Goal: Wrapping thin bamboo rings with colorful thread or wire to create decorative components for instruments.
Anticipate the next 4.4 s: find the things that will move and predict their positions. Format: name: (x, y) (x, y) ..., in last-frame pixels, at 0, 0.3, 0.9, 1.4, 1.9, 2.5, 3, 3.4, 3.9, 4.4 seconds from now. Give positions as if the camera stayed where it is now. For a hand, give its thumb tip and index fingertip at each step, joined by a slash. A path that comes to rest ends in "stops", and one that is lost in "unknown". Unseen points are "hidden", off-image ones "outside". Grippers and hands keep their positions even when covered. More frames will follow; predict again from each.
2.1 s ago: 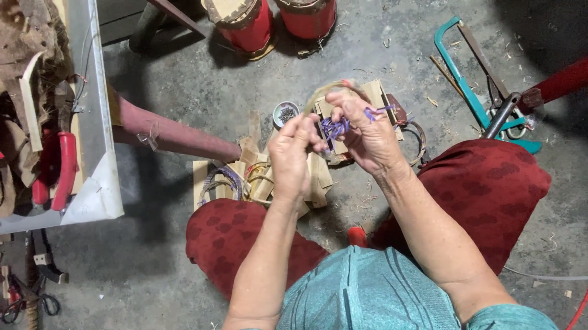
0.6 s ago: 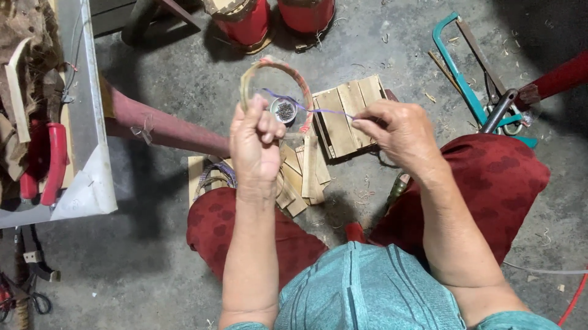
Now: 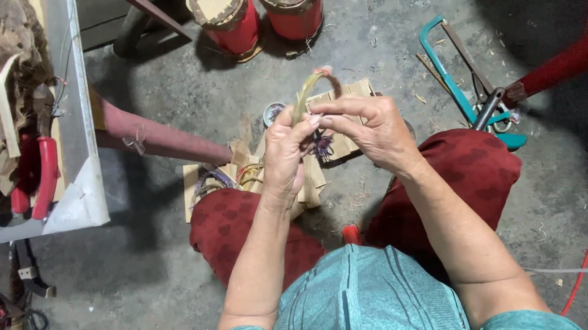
bamboo ring partly wrapped in orange: (315, 99) (314, 105) (337, 103) (337, 89) (330, 86) (297, 87) (294, 92) (293, 112) (297, 117) (286, 110)
purple thread: (321, 142) (329, 140) (361, 132) (366, 132) (365, 128) (364, 131) (353, 126) (353, 125) (343, 133) (336, 139)
left hand: (316, 118)/(312, 120) (303, 115)/(322, 94) (329, 121)/(314, 85) (335, 113)/(337, 97) (334, 115)/(337, 105) (332, 112)/(325, 107) (334, 114)/(335, 108) (334, 110)/(331, 105) (338, 112)/(324, 99) (329, 112)/(325, 102)
right hand: (322, 122)/(313, 112) (337, 108)/(339, 102) (342, 103)/(345, 102) (355, 88)/(358, 87) (365, 80)/(366, 80) (354, 94)/(360, 96) (343, 103)/(349, 104) (348, 101)/(355, 105) (340, 107)/(348, 112) (336, 109)/(337, 101)

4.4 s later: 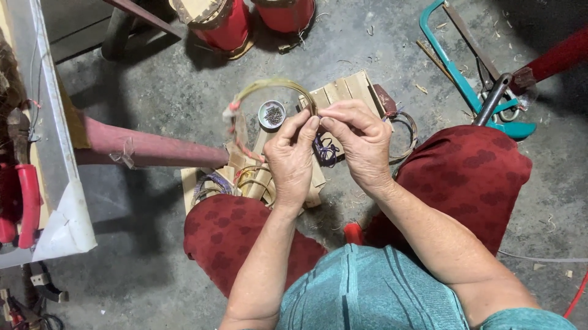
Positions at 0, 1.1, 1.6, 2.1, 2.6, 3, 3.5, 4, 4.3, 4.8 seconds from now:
bamboo ring partly wrapped in orange: (272, 122) (290, 108) (298, 103) (292, 102) (300, 107) (305, 115) (329, 125) (342, 136) (329, 134) (337, 161)
purple thread: (325, 149) (343, 144) (320, 149) (327, 137) (313, 121) (319, 123) (328, 131) (338, 127) (325, 118) (333, 144)
left hand: (317, 122)/(312, 111) (313, 124)/(310, 117) (319, 120)/(315, 115) (322, 121)/(317, 116) (305, 116)/(303, 118) (295, 117)/(296, 116) (317, 129)/(316, 130) (336, 135)/(337, 138) (323, 137)/(325, 136) (325, 162)/(330, 159)
right hand: (323, 119)/(324, 111) (326, 115)/(328, 113) (328, 114)/(330, 118) (333, 114)/(325, 117) (319, 127)/(320, 126) (336, 127)/(340, 130) (331, 116)/(338, 122) (334, 117)/(343, 123) (337, 122)/(352, 106) (347, 159)/(344, 145)

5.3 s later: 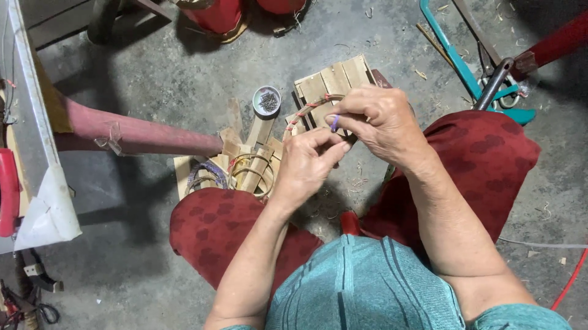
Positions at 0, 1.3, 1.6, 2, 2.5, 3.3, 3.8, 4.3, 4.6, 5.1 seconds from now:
bamboo ring partly wrapped in orange: (323, 124) (323, 116) (320, 116) (329, 134) (290, 113) (316, 152) (304, 133) (336, 166) (340, 165) (325, 150)
purple thread: (334, 124) (319, 123) (305, 138) (341, 103) (339, 115) (301, 134) (331, 134) (346, 135) stops
left hand: (344, 147)/(346, 152) (302, 110)/(303, 106) (301, 106)/(303, 105) (301, 118)/(304, 118) (278, 115)/(277, 114) (326, 183)/(326, 181) (325, 160)/(323, 153) (338, 172)/(335, 161) (349, 168)/(339, 164) (318, 136)/(313, 113)
right hand: (328, 118)/(330, 118) (342, 119)/(340, 147) (326, 138)/(326, 162) (350, 114)/(354, 144) (344, 132)/(345, 147) (337, 158)/(309, 163) (338, 133)/(329, 141) (344, 121)/(351, 142) (340, 113)/(352, 142) (348, 136)/(334, 152)

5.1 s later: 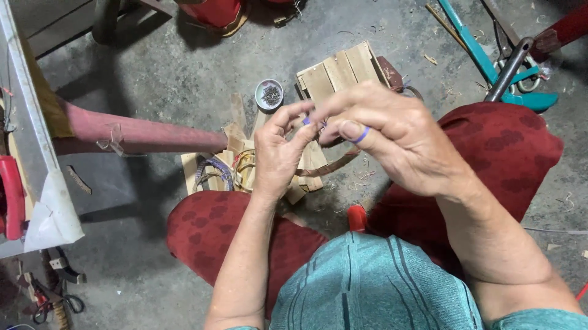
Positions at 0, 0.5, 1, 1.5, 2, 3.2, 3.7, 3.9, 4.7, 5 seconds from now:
bamboo ring partly wrapped in orange: (323, 145) (250, 147) (285, 107) (281, 104) (303, 106) (333, 170) (332, 170) (308, 144) (338, 171) (335, 169)
purple thread: (335, 129) (302, 126) (316, 119) (357, 106) (397, 121) (352, 184) (396, 183) (311, 136) (329, 207) (328, 201)
left hand: (315, 130)/(309, 106) (314, 118)/(315, 122) (308, 141)/(314, 123) (291, 121)/(274, 103) (309, 120)/(299, 120) (298, 159)/(298, 157) (318, 172)/(320, 174) (311, 142)/(309, 148) (317, 168)/(313, 171) (315, 173)/(311, 175)
right hand: (340, 132)/(328, 149) (350, 131)/(349, 157) (404, 74)/(385, 107) (441, 113)/(424, 137) (392, 164)/(402, 196) (335, 122)/(325, 137) (322, 138)/(324, 146) (314, 122)/(326, 130) (342, 114)/(333, 120) (335, 198)/(329, 191)

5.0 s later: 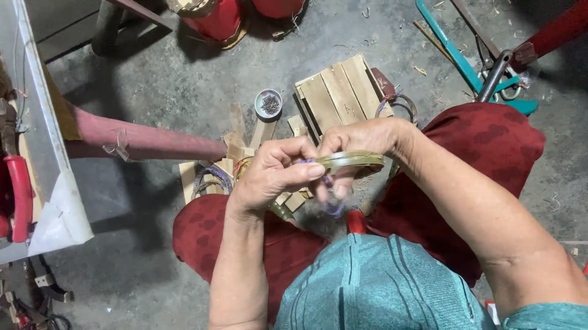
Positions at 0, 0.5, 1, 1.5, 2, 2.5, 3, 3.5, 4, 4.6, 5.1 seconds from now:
bamboo ring partly wrapped in orange: (340, 165) (321, 147) (311, 127) (341, 177) (333, 166) (309, 122) (311, 125) (343, 184) (333, 165) (305, 129) (294, 133)
purple thread: (332, 200) (331, 123) (370, 130) (355, 201) (322, 169) (323, 90) (343, 107) (392, 184) (350, 160) (325, 121) (325, 156)
left hand: (321, 169)/(317, 172) (325, 153)/(319, 162) (297, 122)/(299, 131) (333, 193)/(332, 193) (332, 181)/(328, 186) (316, 145)/(323, 143) (301, 130)/(301, 140) (334, 200)/(330, 199) (326, 175)/(323, 186) (289, 116)/(298, 123) (277, 122)/(277, 133)
right hand: (338, 197)/(332, 189) (341, 106)/(346, 113) (345, 150)/(353, 157) (348, 178)/(331, 175) (333, 158)/(337, 161) (330, 110)/(344, 116) (336, 166)/(349, 168) (343, 190)/(331, 192) (342, 148)/(338, 150) (343, 147)/(359, 160) (362, 173)/(363, 187)

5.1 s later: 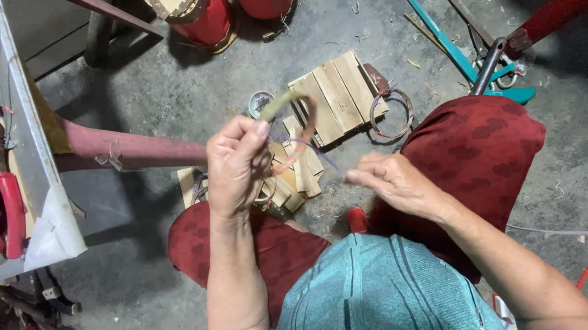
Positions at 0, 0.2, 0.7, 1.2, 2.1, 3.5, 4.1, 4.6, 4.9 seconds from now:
bamboo ring partly wrapped in orange: (283, 133) (335, 167) (334, 172) (303, 139) (338, 176) (334, 157) (339, 173) (312, 128) (332, 144)
purple thread: (317, 154) (339, 191) (350, 184) (309, 137) (359, 199) (340, 164) (355, 171) (316, 132) (323, 143)
left hand: (265, 123)/(266, 134) (318, 169)/(313, 176) (329, 187)/(320, 197) (289, 131)/(296, 138) (338, 190)/(329, 193) (323, 151)/(320, 154) (337, 188)/(334, 186) (307, 134)/(316, 142) (306, 128)/(307, 129)
right hand: (356, 169)/(357, 183) (359, 111)/(345, 100) (333, 170)/(329, 178) (329, 147)/(342, 157) (336, 196)/(332, 193) (382, 124)/(363, 109) (341, 167)/(338, 169) (339, 137)/(355, 145) (340, 153)/(352, 166)

